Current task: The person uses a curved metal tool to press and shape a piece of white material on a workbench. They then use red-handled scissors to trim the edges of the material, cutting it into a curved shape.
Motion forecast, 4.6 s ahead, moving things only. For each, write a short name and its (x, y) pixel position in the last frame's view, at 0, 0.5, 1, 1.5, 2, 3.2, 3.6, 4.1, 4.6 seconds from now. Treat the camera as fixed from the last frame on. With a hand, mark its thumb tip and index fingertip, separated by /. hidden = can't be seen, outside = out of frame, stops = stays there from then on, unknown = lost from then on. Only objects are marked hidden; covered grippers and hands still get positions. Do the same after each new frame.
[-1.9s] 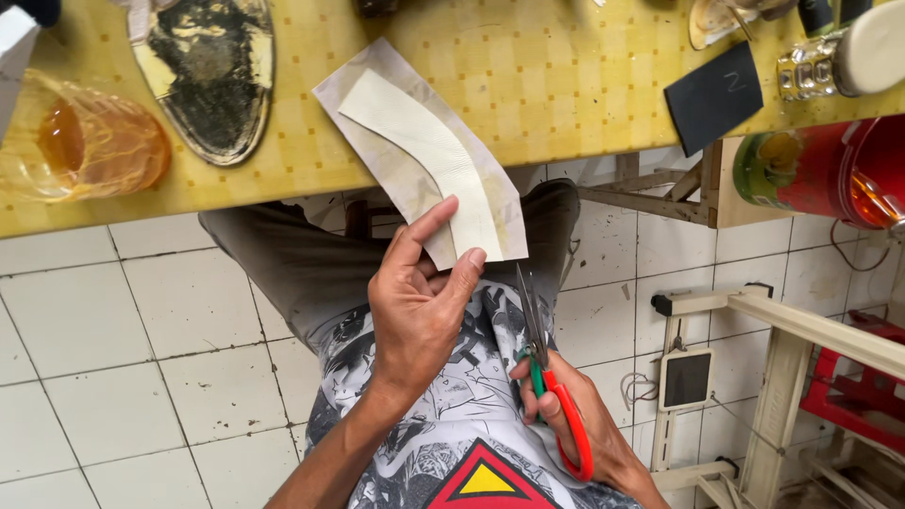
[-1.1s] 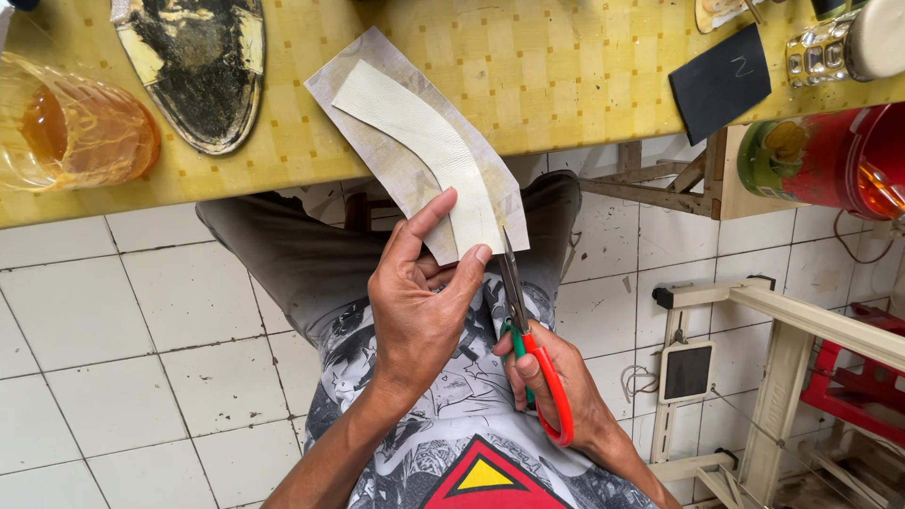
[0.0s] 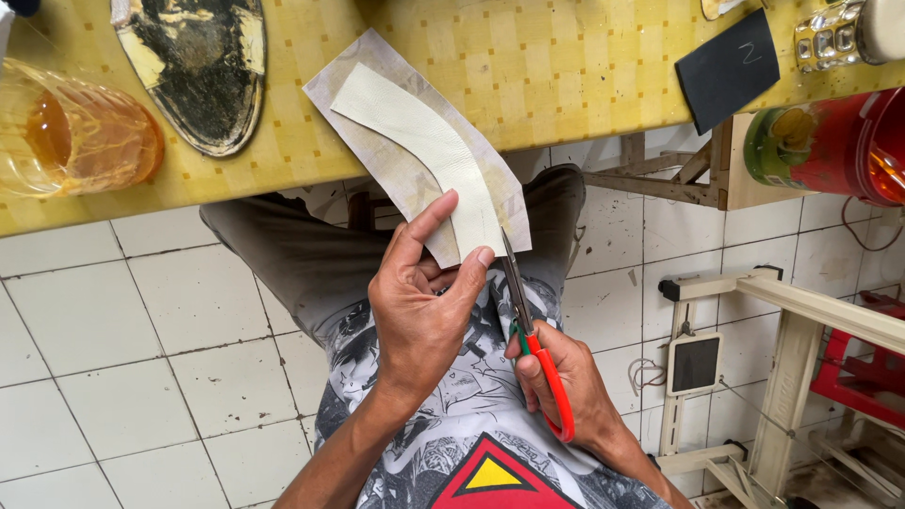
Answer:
curved white leather strip with lining: (430, 144) (433, 144) (436, 153) (434, 156) (435, 161) (440, 171) (444, 174) (444, 181) (448, 183)
scissors with red and green handles: (529, 335) (527, 331) (526, 321) (525, 322) (523, 317) stops
left hand: (485, 254)/(453, 197) (488, 255)/(456, 199) (488, 260)/(462, 206) (488, 266)/(463, 212) (488, 270)/(464, 216) (482, 281)/(464, 228) (485, 284)/(467, 230) (484, 290)/(468, 235) (477, 273)/(465, 232)
right hand: (521, 357)/(513, 362) (518, 348)/(509, 355) (519, 341)/(505, 345) (513, 342)/(508, 352) (514, 337)/(504, 343) (510, 330)/(500, 338) (509, 332)/(503, 341) (507, 324)/(499, 336) (501, 329)/(508, 344)

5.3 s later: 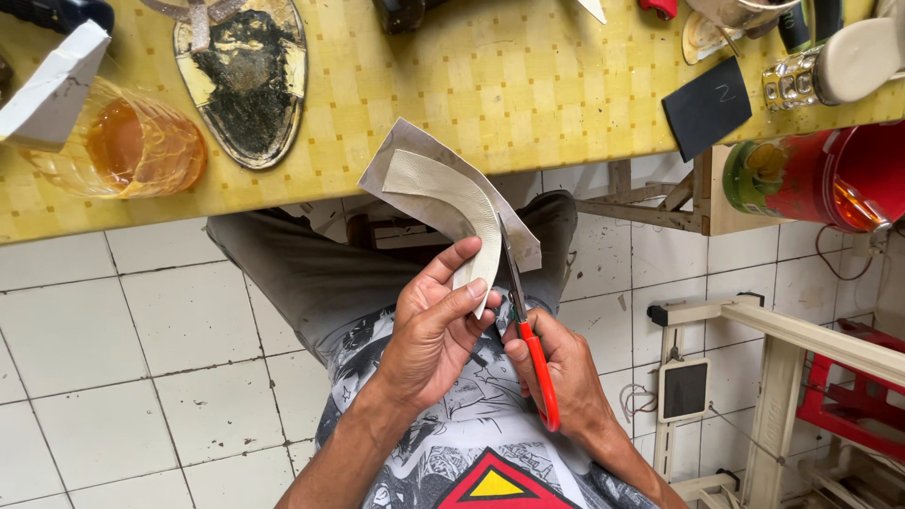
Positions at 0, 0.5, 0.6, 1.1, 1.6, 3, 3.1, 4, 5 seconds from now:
curved white leather strip with lining: (461, 202) (458, 202) (462, 206) (458, 210) (452, 215) (453, 232) (451, 233) (448, 246) (450, 257)
left hand: (481, 285)/(479, 243) (471, 247)/(463, 213) (469, 235)/(458, 194) (473, 245)/(451, 194) (467, 250)/(448, 197) (468, 266)/(453, 215) (467, 266)/(451, 216) (462, 278)/(454, 228) (463, 289)/(460, 239)

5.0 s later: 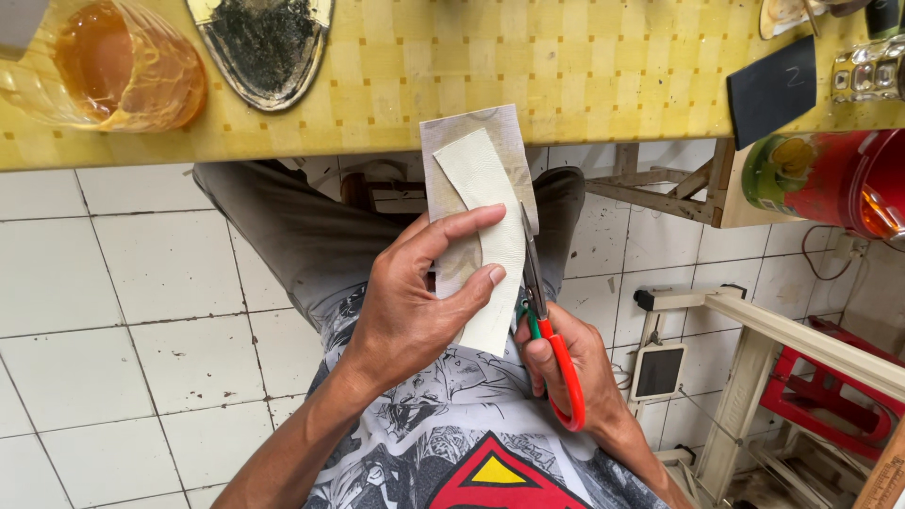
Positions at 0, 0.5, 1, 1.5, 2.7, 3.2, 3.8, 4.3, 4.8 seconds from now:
curved white leather strip with lining: (485, 233) (487, 241) (488, 246) (490, 253) (491, 261) (486, 254) (482, 254) (483, 260) (481, 265)
left hand: (497, 270)/(498, 214) (493, 276)/(501, 221) (493, 281)/(500, 225) (494, 285)/(503, 231) (499, 304)/(504, 237) (493, 260)/(484, 196) (489, 265)/(483, 201) (492, 271)/(487, 205) (491, 278)/(487, 213)
right hand: (532, 343)/(523, 348) (535, 336)/(521, 339) (532, 342)/(525, 350) (535, 343)/(523, 347) (525, 343)/(528, 355) (517, 335)/(512, 347) stops

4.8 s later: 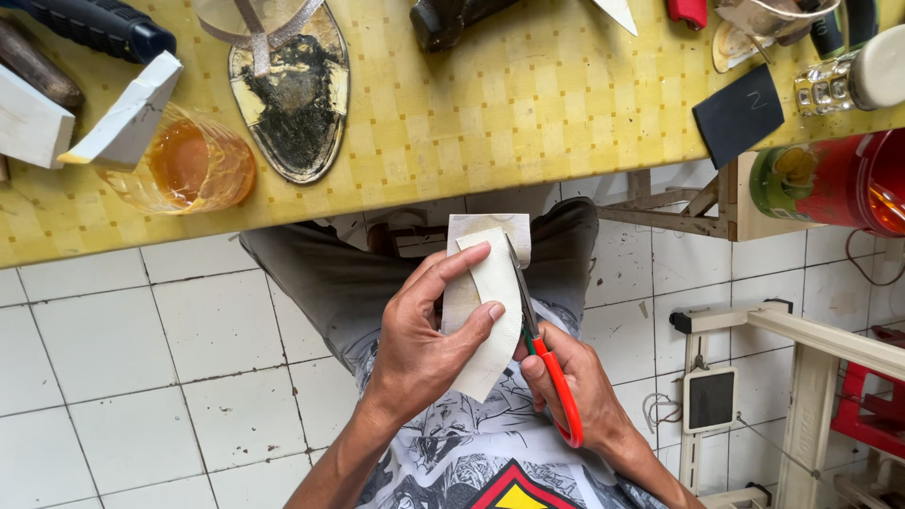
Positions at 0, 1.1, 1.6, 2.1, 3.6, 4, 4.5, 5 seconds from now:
curved white leather strip with lining: (485, 294) (441, 376) (459, 360) (447, 311) (508, 345) (496, 284) (518, 197) (519, 169)
scissors with red and green handles: (537, 341) (505, 392) (504, 383) (517, 325) (635, 301) (634, 267) (638, 157) (662, 92)
left hand: (495, 305)/(486, 248) (449, 382)/(447, 327) (470, 374)/(460, 317) (451, 323)/(433, 274) (510, 327)/(513, 260) (498, 276)/(449, 184) (517, 174)/(511, 156) (554, 155)/(530, 110)
right hand: (522, 357)/(530, 372) (483, 406)/(503, 417) (488, 398)/(509, 406) (509, 336)/(522, 354) (551, 342)/(563, 319) (545, 320)/(564, 284) (548, 200)/(585, 174) (570, 154)/(594, 127)

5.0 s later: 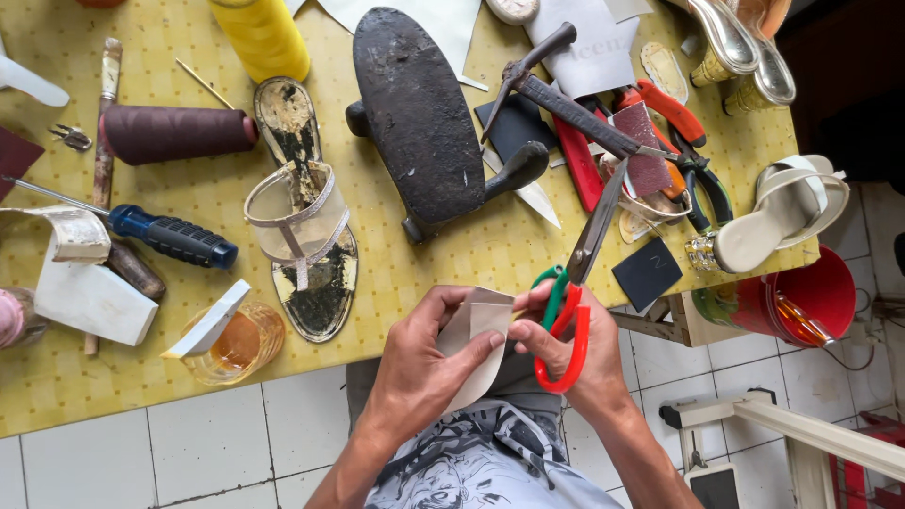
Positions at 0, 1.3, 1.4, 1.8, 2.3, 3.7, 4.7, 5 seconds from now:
curved white leather strip with lining: (477, 339) (435, 307) (435, 309) (437, 310) (438, 308) (438, 309) (449, 312) (450, 310)
scissors with red and green handles: (573, 283) (542, 413) (537, 405) (529, 394) (530, 393) (533, 395) (536, 386) (536, 387)
left hand: (498, 337)/(481, 302) (491, 317)/(490, 317) (490, 319)/(489, 315) (494, 319)/(492, 315) (497, 319)/(493, 313) (497, 321)/(495, 316) (507, 329)/(507, 327) (509, 329)/(507, 323)
right hand: (513, 326)/(531, 302) (544, 441)/(510, 421) (540, 432)/(505, 416) (530, 419)/(502, 412) (529, 419)/(507, 411) (524, 414)/(517, 417) (527, 404)/(518, 410) (524, 402)/(521, 413)

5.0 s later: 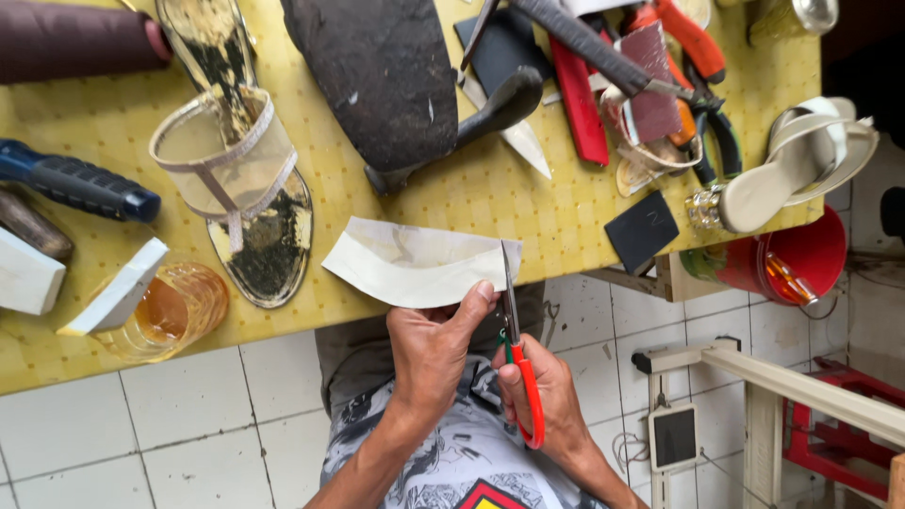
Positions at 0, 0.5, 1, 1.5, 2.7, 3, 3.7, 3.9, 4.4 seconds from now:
curved white leather strip with lining: (423, 264) (397, 301) (357, 292) (415, 262) (414, 271) stops
scissors with red and green handles: (516, 346) (557, 395) (561, 381) (548, 404) (494, 417) (496, 416) (498, 418) (534, 417) (525, 419)
left hand: (489, 287)/(487, 280) (432, 356)/(429, 334) (376, 374)/(353, 344) (443, 341)/(428, 315) (433, 356)/(417, 318) (434, 355)/(418, 315) (436, 355)/(419, 315) (436, 355)/(418, 313) (441, 355)/(427, 318)
right hand: (503, 364)/(499, 373) (537, 410)/(561, 405) (542, 392)/(551, 405) (546, 411)/(520, 421) (500, 435)/(477, 447) (500, 433)/(481, 446) (497, 435)/(485, 447) (520, 445)/(523, 424) (533, 441)/(504, 444)

